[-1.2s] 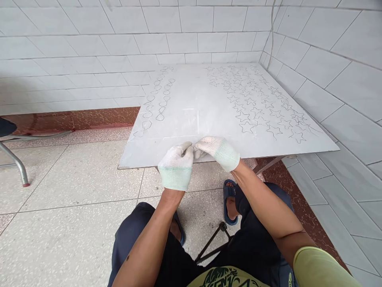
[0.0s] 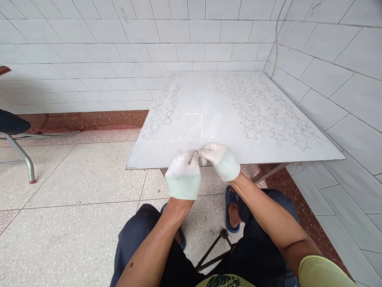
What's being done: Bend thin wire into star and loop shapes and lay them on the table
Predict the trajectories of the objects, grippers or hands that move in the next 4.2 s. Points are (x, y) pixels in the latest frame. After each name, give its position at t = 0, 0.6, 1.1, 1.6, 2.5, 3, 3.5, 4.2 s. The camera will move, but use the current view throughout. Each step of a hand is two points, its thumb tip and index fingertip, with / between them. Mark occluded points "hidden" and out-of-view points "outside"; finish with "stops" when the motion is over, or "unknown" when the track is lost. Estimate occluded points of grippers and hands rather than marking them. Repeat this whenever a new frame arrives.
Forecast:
left hand: (194, 154)/(200, 157) (195, 152)/(201, 157) (195, 154)/(200, 152) (196, 156)/(202, 155) (198, 152)/(201, 155) (203, 152)/(200, 159) (200, 158)/(202, 165) (209, 160)/(200, 173)
right hand: (198, 151)/(201, 160) (198, 149)/(201, 161) (197, 152)/(201, 163) (196, 151)/(203, 162) (203, 152)/(203, 158) (207, 151)/(203, 156) (208, 153)/(210, 164) (201, 152)/(204, 160)

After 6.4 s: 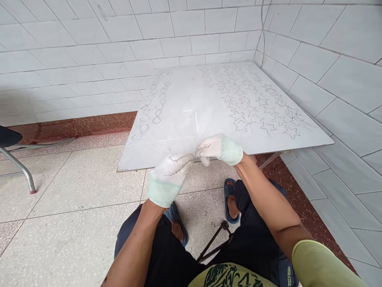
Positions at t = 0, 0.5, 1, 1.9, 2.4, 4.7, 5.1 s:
thin metal wire: (195, 157) (193, 158) (193, 157) (189, 158) (190, 161) (186, 177) (189, 166)
right hand: (196, 155)/(199, 161) (196, 154)/(197, 162) (195, 151)/(204, 161) (189, 154)/(199, 165) (187, 154)/(194, 164) (182, 172)/(192, 180) (192, 140)/(194, 154)

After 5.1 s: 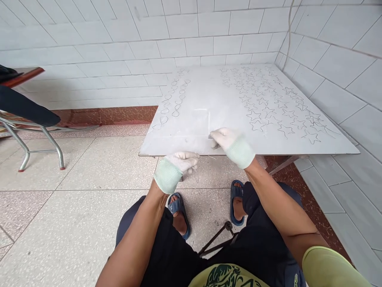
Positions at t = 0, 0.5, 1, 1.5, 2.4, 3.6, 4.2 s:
thin metal wire: (203, 157) (193, 149) (193, 151) stops
left hand: (201, 162)/(197, 162) (193, 143)/(192, 144) (194, 145)/(190, 147) (190, 150)/(188, 150) (193, 153)/(193, 155) (195, 162)/(191, 168) (197, 162)/(190, 170)
right hand: (210, 132)/(210, 145) (191, 153)/(193, 161) (189, 155)/(195, 163) (192, 157)/(197, 168) (193, 153)/(200, 164) (197, 157)/(195, 165) (198, 153)/(198, 160)

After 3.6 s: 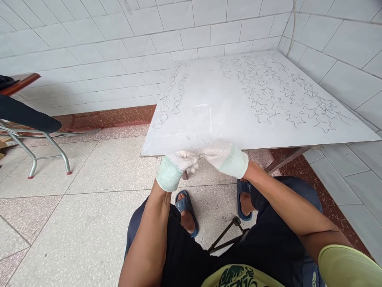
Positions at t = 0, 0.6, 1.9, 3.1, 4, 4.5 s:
left hand: (200, 159)/(196, 166) (202, 160)/(195, 169) (201, 153)/(194, 160) (194, 151)/(196, 154) (196, 155)/(194, 163) (196, 154)/(191, 162)
right hand: (202, 154)/(199, 163) (202, 150)/(202, 158) (199, 150)/(195, 158) (201, 148)/(195, 157) (210, 155)/(204, 157) (208, 155)/(210, 163)

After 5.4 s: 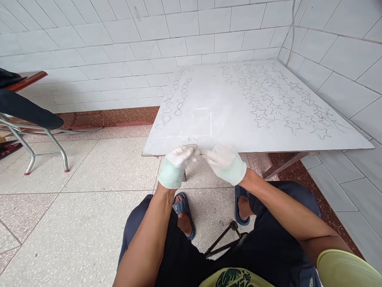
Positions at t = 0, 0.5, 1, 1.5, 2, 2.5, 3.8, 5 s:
thin metal wire: (193, 145) (193, 149) (198, 167) (186, 150) (195, 156) (205, 162) (200, 149) (201, 147)
left hand: (195, 149)/(196, 149) (196, 153)/(195, 156) (203, 170)/(200, 170) (194, 152)/(192, 158) (203, 164)/(197, 167) (213, 172)/(207, 175) (209, 156)/(205, 161) (205, 153)/(205, 155)

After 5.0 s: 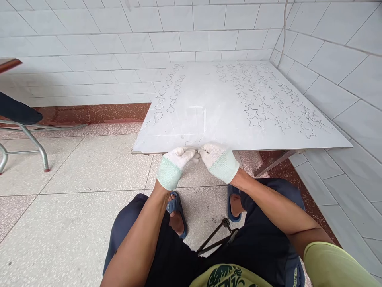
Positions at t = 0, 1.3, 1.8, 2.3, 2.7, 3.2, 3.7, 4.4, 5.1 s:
thin metal wire: (193, 145) (193, 154) (194, 154) (194, 154) (195, 158) (192, 161) (196, 155) stops
left hand: (197, 151)/(197, 153) (193, 157)/(192, 160) (194, 159)/(195, 160) (188, 153)/(190, 144) (189, 157)/(191, 157) (190, 159)/(187, 161) (184, 149)/(188, 146) (192, 154)/(193, 147) (186, 151)/(190, 152)
right hand: (200, 149)/(203, 160) (198, 153)/(197, 162) (198, 153)/(199, 162) (198, 153)/(202, 163) (197, 156)/(199, 165) (194, 158)/(201, 167) (202, 149)/(204, 158) stops

